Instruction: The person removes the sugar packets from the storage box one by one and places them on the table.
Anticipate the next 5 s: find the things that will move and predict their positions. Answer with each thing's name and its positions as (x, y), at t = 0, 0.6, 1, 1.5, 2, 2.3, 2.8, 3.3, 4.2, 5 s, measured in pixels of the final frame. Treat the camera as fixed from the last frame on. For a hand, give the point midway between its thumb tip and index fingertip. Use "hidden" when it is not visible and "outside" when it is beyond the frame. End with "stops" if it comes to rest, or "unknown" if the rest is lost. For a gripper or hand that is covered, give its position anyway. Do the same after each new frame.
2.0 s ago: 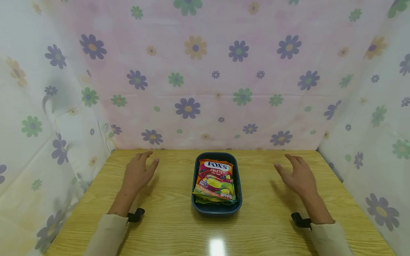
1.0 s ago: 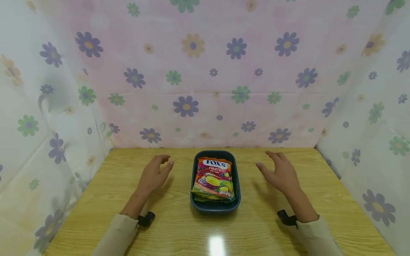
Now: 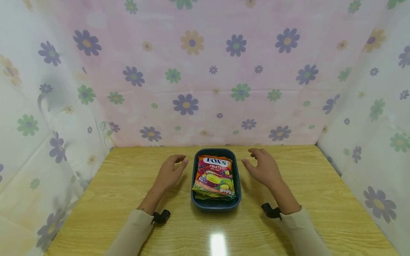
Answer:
red Fox's Fruits candy packet: (214, 176) (214, 176) (214, 176) (213, 176) (213, 175) (213, 175) (213, 174) (213, 173) (219, 167) (231, 158)
left hand: (182, 158) (188, 155) (191, 155) (192, 158) stops
right hand: (242, 156) (233, 156) (226, 160) (222, 169) (219, 167) (218, 165) (215, 163) (213, 165) (220, 159) (234, 149)

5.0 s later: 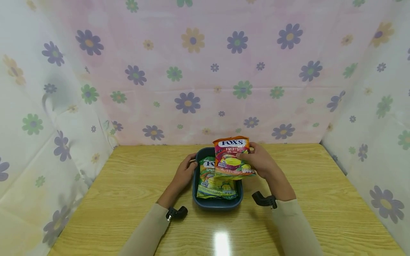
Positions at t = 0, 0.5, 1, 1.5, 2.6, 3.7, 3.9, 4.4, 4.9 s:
red Fox's Fruits candy packet: (233, 156) (241, 153) (249, 150) (256, 149) (258, 154) (255, 158) stops
right hand: (236, 148) (244, 145) (253, 142) (260, 142) (261, 147) (261, 152) (263, 152) (265, 147) (259, 144)

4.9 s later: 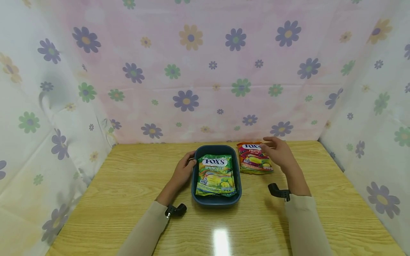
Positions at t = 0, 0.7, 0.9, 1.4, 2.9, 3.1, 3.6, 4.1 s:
right hand: (257, 142) (247, 142) (244, 143) (235, 147) (218, 161) (218, 162) (220, 158) (223, 159)

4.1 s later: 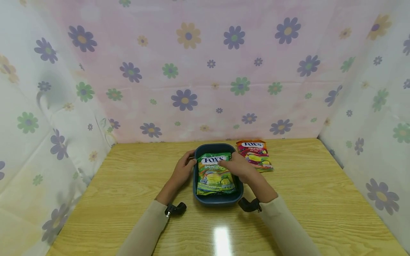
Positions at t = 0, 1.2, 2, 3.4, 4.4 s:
green Fox's Spring Tea candy packet: (215, 173) (214, 171) (217, 169) (230, 153) (248, 145)
right hand: (222, 158) (215, 162) (218, 159) (232, 145) (252, 138)

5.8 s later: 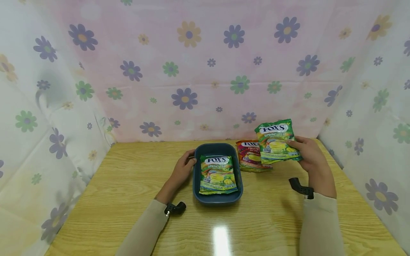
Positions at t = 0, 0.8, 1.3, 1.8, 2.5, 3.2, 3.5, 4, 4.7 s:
green Fox's Spring Tea candy packet: (278, 142) (286, 143) (287, 146) (286, 149) (285, 152) stops
right hand: (283, 137) (295, 139) (295, 142) (295, 146) (296, 148) (296, 146) (295, 142) (288, 136) (271, 132)

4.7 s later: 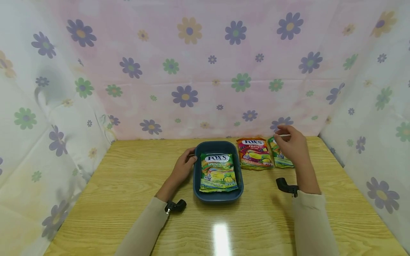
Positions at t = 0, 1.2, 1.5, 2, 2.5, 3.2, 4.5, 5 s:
right hand: (272, 131) (246, 135) (239, 138) (228, 146) (220, 155) (217, 161) stops

